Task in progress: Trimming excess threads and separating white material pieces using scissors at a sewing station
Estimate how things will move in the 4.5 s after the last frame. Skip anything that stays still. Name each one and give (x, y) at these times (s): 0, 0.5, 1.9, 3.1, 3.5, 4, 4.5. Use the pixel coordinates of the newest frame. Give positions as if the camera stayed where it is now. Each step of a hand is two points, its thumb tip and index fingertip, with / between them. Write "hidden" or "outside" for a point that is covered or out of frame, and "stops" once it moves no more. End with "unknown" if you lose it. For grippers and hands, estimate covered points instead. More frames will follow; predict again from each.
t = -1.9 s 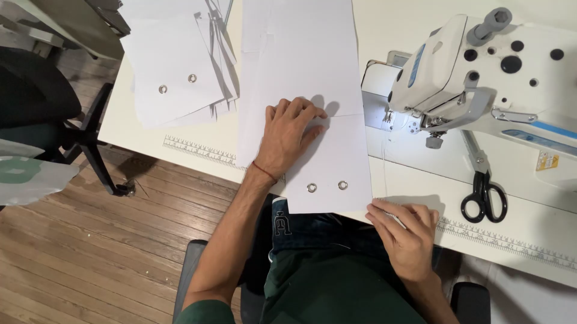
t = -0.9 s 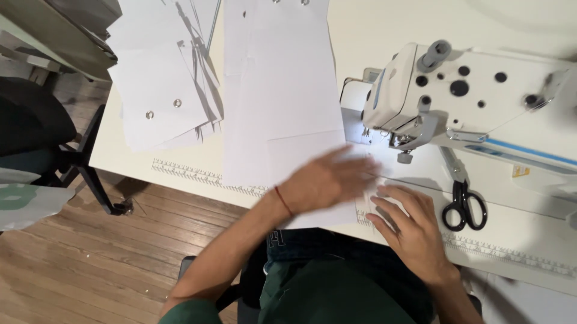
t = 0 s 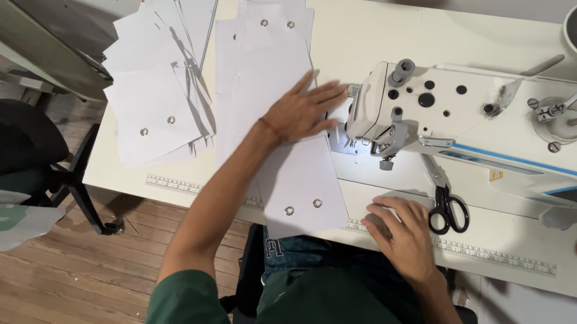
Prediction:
white fabric piece with metal eyelets: (290, 140) (293, 141) (290, 138) (289, 139) (308, 133) stops
left hand: (340, 124)/(349, 94) (353, 77)/(366, 69) (336, 146)/(343, 115) (320, 158)/(324, 126) (331, 158)/(328, 137) (330, 169)/(327, 134) (332, 168)/(326, 135)
right hand: (363, 220)/(369, 209) (361, 215)/(373, 183) (347, 192)/(350, 173) (343, 237)/(346, 224) (345, 237)/(346, 230) stops

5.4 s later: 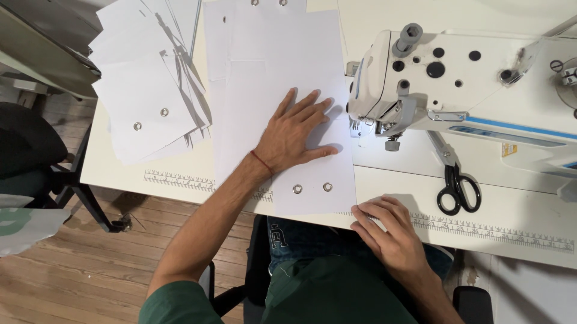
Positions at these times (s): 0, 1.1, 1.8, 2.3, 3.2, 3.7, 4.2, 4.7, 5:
white fabric piece with metal eyelets: (309, 117) (312, 118) (316, 119) (319, 116) stops
left hand: (339, 150)/(330, 103) (338, 146)/(330, 122) (341, 149)/(334, 123) (342, 146)/(335, 120) (341, 144)/(338, 117) (343, 146)/(345, 121) (351, 158)/(348, 136) stops
right hand: (353, 224)/(354, 209) (356, 230)/(360, 211) (351, 233)/(351, 216) (349, 232)/(350, 214) (348, 229)/(348, 211) (349, 228)/(349, 211) (374, 198)/(374, 183) (400, 136)/(399, 129) (402, 136)/(398, 133)

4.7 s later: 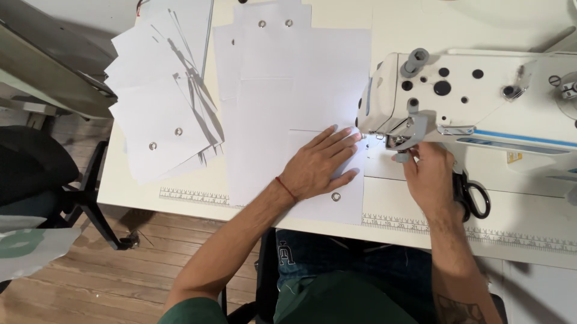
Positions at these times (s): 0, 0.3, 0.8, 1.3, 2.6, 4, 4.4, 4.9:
right hand: (405, 147)/(403, 140) (407, 147)/(403, 144) (411, 147)/(407, 144) (538, 207)/outside (527, 210)/outside (357, 235)/(355, 220) (356, 230)/(355, 216) (358, 227)/(357, 212)

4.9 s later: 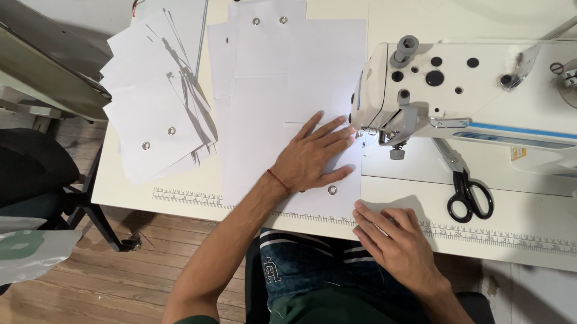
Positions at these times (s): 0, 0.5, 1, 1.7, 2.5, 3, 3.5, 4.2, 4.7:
white fabric piece with metal eyelets: (324, 118) (325, 113) (326, 107) (330, 96) (332, 85) (332, 77) (335, 67) stops
left hand: (353, 168)/(353, 140) (355, 188)/(353, 135) (354, 181)/(352, 131) (356, 169)/(351, 123) (360, 159)/(354, 111) (362, 151)/(359, 101) (366, 153)/(354, 123) (357, 156)/(359, 118) (355, 150)/(352, 114)
right hand: (356, 229)/(355, 213) (356, 224)/(355, 209) (355, 219)/(357, 203) (358, 206)/(359, 191) (359, 191)/(361, 180) (361, 183)/(363, 171) (364, 178)/(363, 164) (373, 180)/(369, 160) (508, 188)/(522, 177)

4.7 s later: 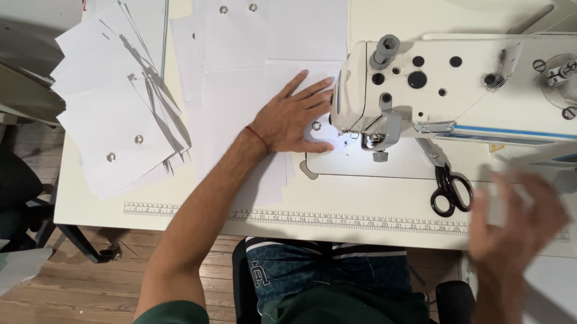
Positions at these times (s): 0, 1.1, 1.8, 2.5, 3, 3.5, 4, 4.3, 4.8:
white fabric piece with metal eyelets: (306, 61) (307, 53) (305, 51) (309, 55) (302, 52) (276, 56) (224, 132) (222, 138) (259, 249)
black-handled scissors: (442, 170) (442, 170) (442, 170) (454, 192) (476, 225) (461, 261) (329, 240) (310, 180) (455, 211)
left hand: (334, 148)/(329, 111) (335, 134)/(327, 95) (333, 132)/(336, 88) (335, 129)/(344, 83) (344, 109)/(351, 74) (323, 90)/(320, 79) (269, 126)/(234, 129) (264, 136)/(250, 126) (158, 263)/(170, 246)
right hand: (485, 181)/(497, 170) (514, 198)/(567, 182) (512, 200)/(564, 183) (461, 222)/(469, 218) (493, 257)/(506, 238) (467, 287)/(451, 266) (351, 258)/(310, 256) (315, 191)/(301, 198) (451, 242)/(457, 207)

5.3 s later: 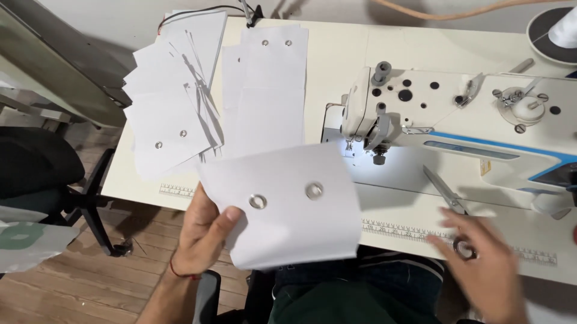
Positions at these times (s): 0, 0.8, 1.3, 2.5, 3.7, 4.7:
white fabric piece with metal eyelets: (284, 207) (324, 219) (318, 220) (308, 202) (308, 201) (308, 194)
left hand: (234, 210)/(230, 168) (307, 185)/(307, 155) (345, 215)/(351, 177) (332, 216)/(342, 157) (334, 211)/(340, 152) (333, 216)/(345, 154)
right hand: (431, 247)/(439, 212) (346, 251)/(365, 225) (337, 250)/(344, 229) (325, 259)/(340, 222) (325, 256)/(341, 219) (377, 186)/(377, 170)

